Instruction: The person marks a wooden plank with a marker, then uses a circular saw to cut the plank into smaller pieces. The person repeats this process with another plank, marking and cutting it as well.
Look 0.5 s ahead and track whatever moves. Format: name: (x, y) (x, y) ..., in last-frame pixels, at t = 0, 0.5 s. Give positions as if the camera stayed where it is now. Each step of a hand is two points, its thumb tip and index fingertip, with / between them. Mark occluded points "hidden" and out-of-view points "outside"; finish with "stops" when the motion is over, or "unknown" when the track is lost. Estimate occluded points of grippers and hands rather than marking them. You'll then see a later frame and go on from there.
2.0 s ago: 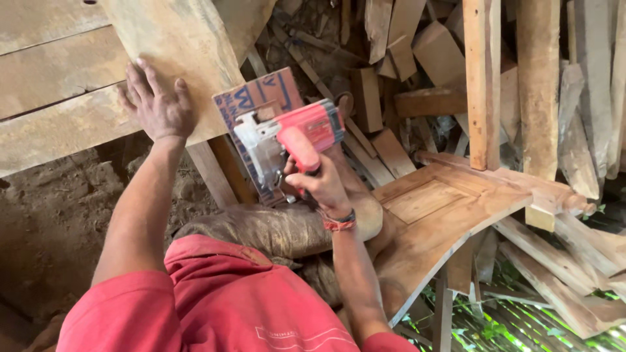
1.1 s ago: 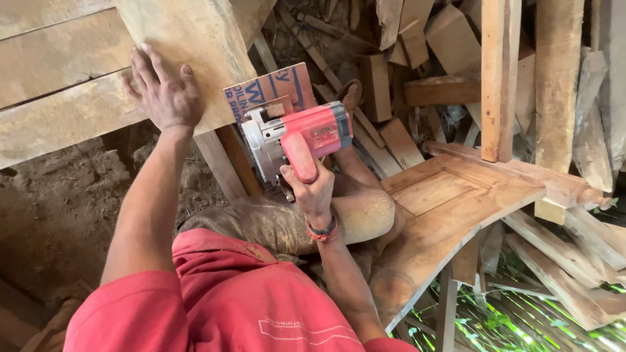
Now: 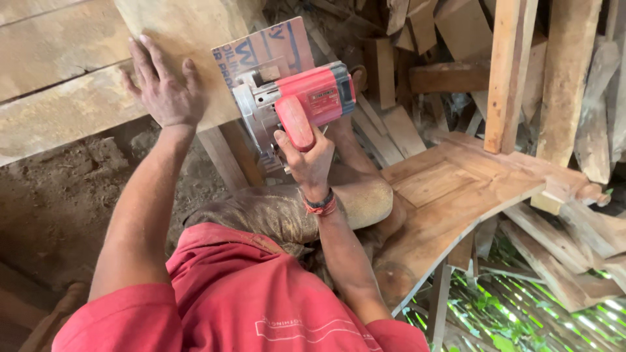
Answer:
red circular saw: (291, 100) (276, 63)
right hand: (279, 132)/(291, 122) (267, 93)/(280, 91)

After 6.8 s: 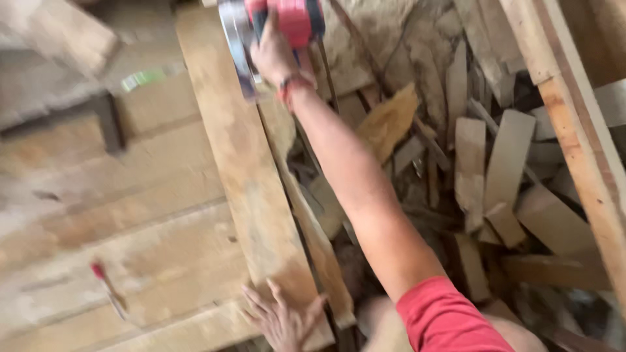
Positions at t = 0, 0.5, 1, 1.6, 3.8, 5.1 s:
red circular saw: (269, 24) (292, 96) (295, 105) (303, 140) (433, 176) (394, 143)
wide light wooden plank: (245, 171) (258, 203) (283, 191) (291, 215) (256, 217) (220, 239)
left hand: (322, 301)/(266, 274) outside/(282, 327) outside/(298, 336) outside/(298, 335) outside/(284, 349) outside
right hand: (248, 29)/outside (275, 98)/(286, 84) (290, 66)/(299, 80) (308, 102)/(311, 107) (500, 139)/(477, 123) (434, 127)/(418, 125)

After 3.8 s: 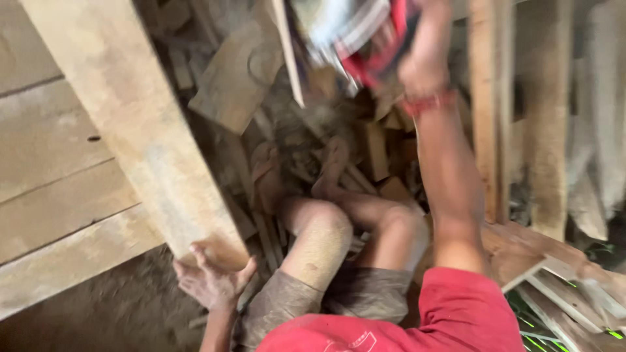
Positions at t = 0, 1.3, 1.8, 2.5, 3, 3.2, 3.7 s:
red circular saw: (347, 37) (304, 5) (340, 8) outside stops
wide light wooden plank: (127, 108) (73, 144) (74, 117) (124, 111) (150, 113) (140, 130) outside
left hand: (254, 257)/(194, 247) (218, 273)/(158, 266) (233, 269)/(177, 260) (229, 245)/(171, 246) (184, 210)/(185, 224) (167, 221)/(177, 232) (102, 287)/(122, 271)
right hand: outside outside (367, 17)/(356, 5) (294, 80)/(289, 84) (208, 213)/(231, 177) (202, 227)/(223, 215) (171, 234)/(182, 206)

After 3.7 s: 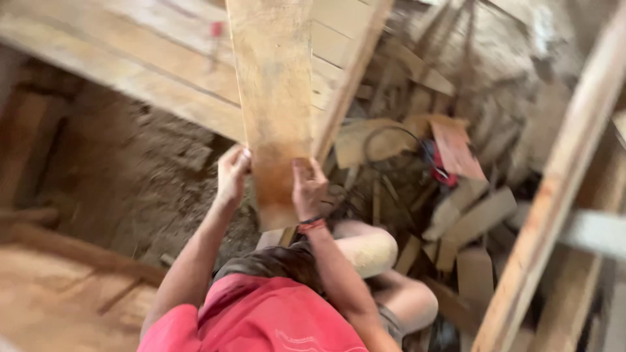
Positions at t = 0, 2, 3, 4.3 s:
wide light wooden plank: (274, 73) (126, 124) (164, 141) (164, 141)
left hand: (247, 150)/(253, 156) (144, 135)/(153, 152) (360, 231)/(366, 203) (261, 129)/(244, 100)
right hand: (298, 162)/(309, 158) (286, 213)/(305, 177) (285, 181)/(288, 155) outside

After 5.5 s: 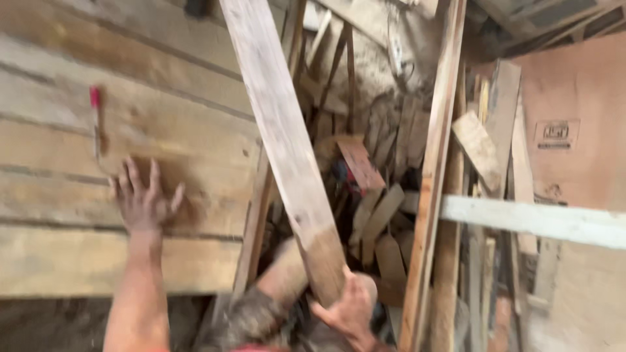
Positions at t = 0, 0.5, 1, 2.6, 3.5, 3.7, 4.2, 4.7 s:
long greyish wooden plank: (279, 132) hidden hidden (384, 231) (139, 240) (108, 225) (146, 223) (193, 239)
marker pen with red cap: (97, 119) (97, 119) (97, 119) (97, 119) (97, 119) (97, 119) (88, 108) (301, 223)
left hand: (184, 185)/(154, 160) (187, 183)/(152, 151) (187, 181)/(151, 151) (360, 205)/(358, 190) (181, 243)/(189, 236) (181, 248)/(179, 258) (95, 131)/(67, 125) (274, 244)/(269, 242)
right hand: (313, 304)/(347, 263) outside outside outside (377, 252)/(388, 230) (370, 231)/(370, 227) (349, 224)/(353, 218) (285, 236)/(284, 229)

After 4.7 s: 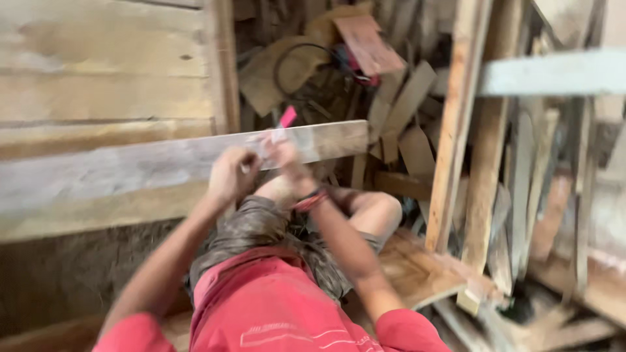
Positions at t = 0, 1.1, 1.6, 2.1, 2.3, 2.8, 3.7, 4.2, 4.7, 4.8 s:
long greyish wooden plank: (161, 164) (117, 128) (167, 129) (243, 106) (225, 85) (210, 130) (123, 108) (162, 118) (154, 119) (162, 114)
marker pen with red cap: (279, 129) (339, 155) (328, 148) (317, 132) (329, 146) (354, 141) (288, 125) (193, 123) (192, 128) (191, 133)
dark metal try square: hidden hidden hidden hidden hidden hidden hidden hidden outside (161, 34)
left hand: (255, 157)/(250, 155) (194, 129)/(211, 102) (163, 158)/(150, 117) (138, 163)/(128, 116) (129, 154)/(122, 110) (117, 150)/(127, 117) (95, 42)/outside unknown
right hand: (267, 145)/(267, 138) (329, 154)/(348, 116) (327, 136)/(321, 108) (309, 112)/(323, 84) (318, 136)/(338, 112) (340, 153)/(362, 119) (269, 132)/(272, 84) (170, 145)/(183, 94) (171, 139)/(182, 91) (173, 143)/(178, 104)

